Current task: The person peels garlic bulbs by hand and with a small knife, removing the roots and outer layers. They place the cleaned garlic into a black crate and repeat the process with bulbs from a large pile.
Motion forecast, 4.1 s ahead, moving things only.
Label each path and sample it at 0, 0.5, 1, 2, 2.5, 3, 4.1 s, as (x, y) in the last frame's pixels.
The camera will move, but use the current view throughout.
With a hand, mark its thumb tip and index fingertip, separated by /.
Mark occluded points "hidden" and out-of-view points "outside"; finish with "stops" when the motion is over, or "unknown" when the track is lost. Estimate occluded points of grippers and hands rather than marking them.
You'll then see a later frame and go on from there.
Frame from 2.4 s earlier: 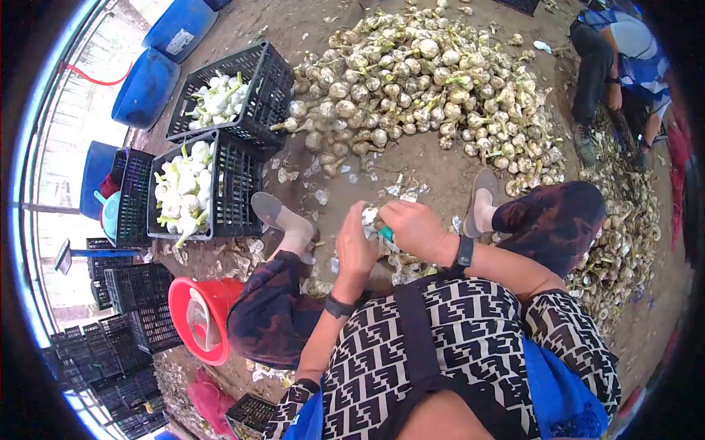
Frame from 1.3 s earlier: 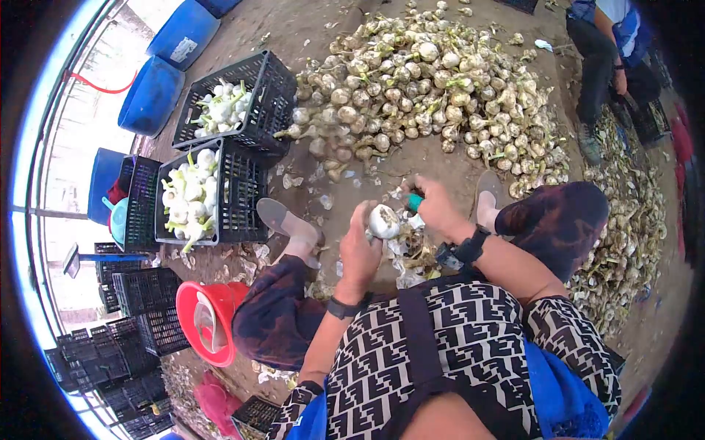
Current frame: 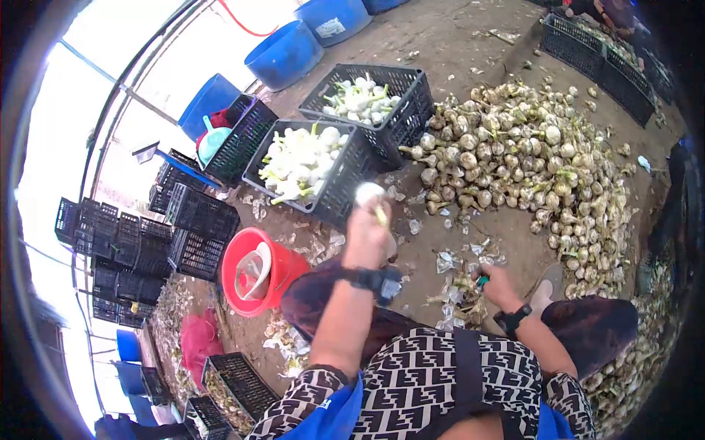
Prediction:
small green-handled knife: (483, 279) (467, 297) (552, 210) (495, 269) (490, 269) stops
garlic bulb with green stem: hidden hidden (554, 197) (469, 249) (468, 256) (467, 259) (457, 255)
left hand: (373, 200)/(373, 193) (419, 223)/(432, 222) (452, 255)/(454, 251) (474, 266)/(463, 236) (472, 277)/(461, 241) (466, 268)/(459, 243) (445, 251)/(460, 249)
right hand: (486, 279)/(479, 274) (471, 294)/(468, 290) (551, 207)/(561, 203) (480, 266)/(485, 248) (480, 260)/(477, 263) (483, 258)/(483, 251) (484, 259)/(487, 249)

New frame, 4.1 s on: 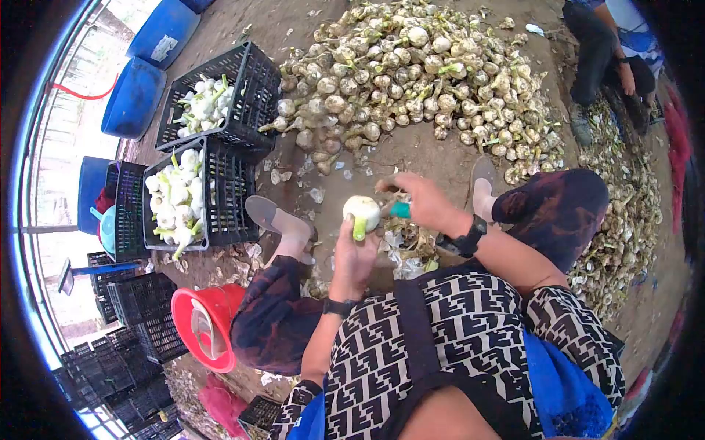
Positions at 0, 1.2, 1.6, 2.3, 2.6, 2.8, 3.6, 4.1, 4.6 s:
small green-handled knife: (399, 209) (395, 218) (403, 184) (386, 223) (399, 202) (397, 236) (428, 118) (413, 120) (403, 215)
garlic bulb with green stem: (361, 213) (362, 218) (389, 236) (368, 221) (326, 212) (207, 196) hidden hidden hidden
garlic bulb with green stem: hidden hidden hidden hidden hidden hidden (414, 104) (398, 120) (376, 206)
left hand: (345, 216)/(361, 205) (341, 217)/(363, 207) (398, 244)/(391, 231) (378, 234)/(358, 199) (341, 217)/(316, 203) (191, 207)/(201, 191) (359, 206)/(356, 201) (369, 204)/(366, 196) (382, 224)/(359, 197)
right hand: (390, 205)/(389, 192) (388, 213)/(384, 205) (401, 175)/(401, 174) (384, 219)/(377, 206) (393, 197)/(390, 196) (395, 233)/(388, 232) (427, 114)/(429, 111) (412, 116)/(413, 110) (390, 212)/(390, 202)

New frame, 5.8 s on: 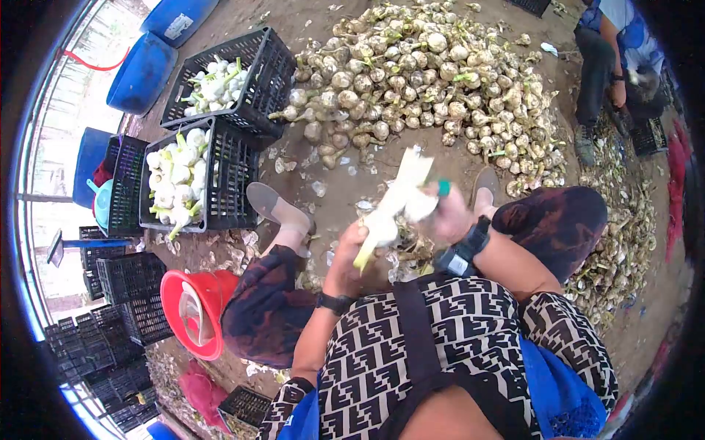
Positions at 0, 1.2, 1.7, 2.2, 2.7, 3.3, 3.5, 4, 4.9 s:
small green-handled knife: (442, 188) (390, 208) (400, 221) (389, 212) (400, 219) (402, 200) (397, 213) (392, 229) (404, 244)
garlic bulb with green stem: (380, 229) (378, 225) (370, 220) (374, 223) (373, 223) (373, 220) (373, 224) (366, 218) hidden
left hand: (361, 230)/(383, 215) (379, 230)/(379, 211) (384, 232)/(367, 205) (384, 235)/(360, 205) (381, 234)/(360, 197) (392, 237)/(366, 197) (386, 237)/(362, 200) (379, 230)/(345, 196) (184, 189)/(186, 187)
right hand: (419, 181)/(398, 179) (396, 205)/(390, 198) (397, 214)/(389, 204) (395, 210)/(391, 204) (387, 216)/(379, 199) (391, 192)/(383, 186) (384, 212)/(379, 201) (381, 229)/(376, 202) (407, 241)/(399, 238)

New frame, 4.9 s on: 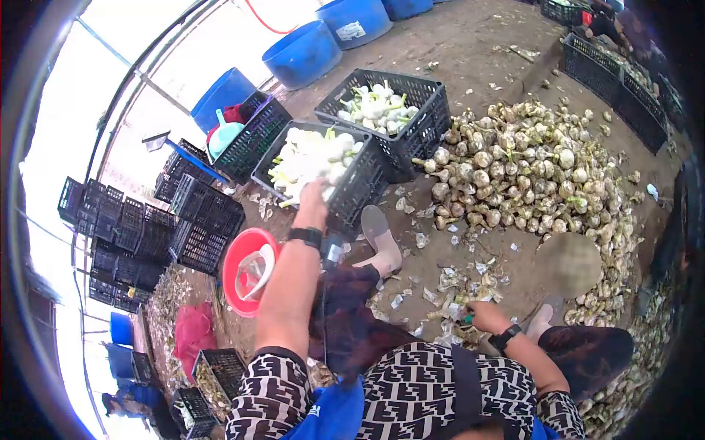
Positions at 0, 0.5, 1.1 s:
small green-handled knife: (468, 319) (473, 314) (554, 228)
left hand: (321, 177)/(322, 176) (324, 170)/(310, 149) (317, 179)/(314, 160)
right hand: (472, 318)/(467, 313) (478, 312)/(478, 311) (555, 229)/(565, 226)

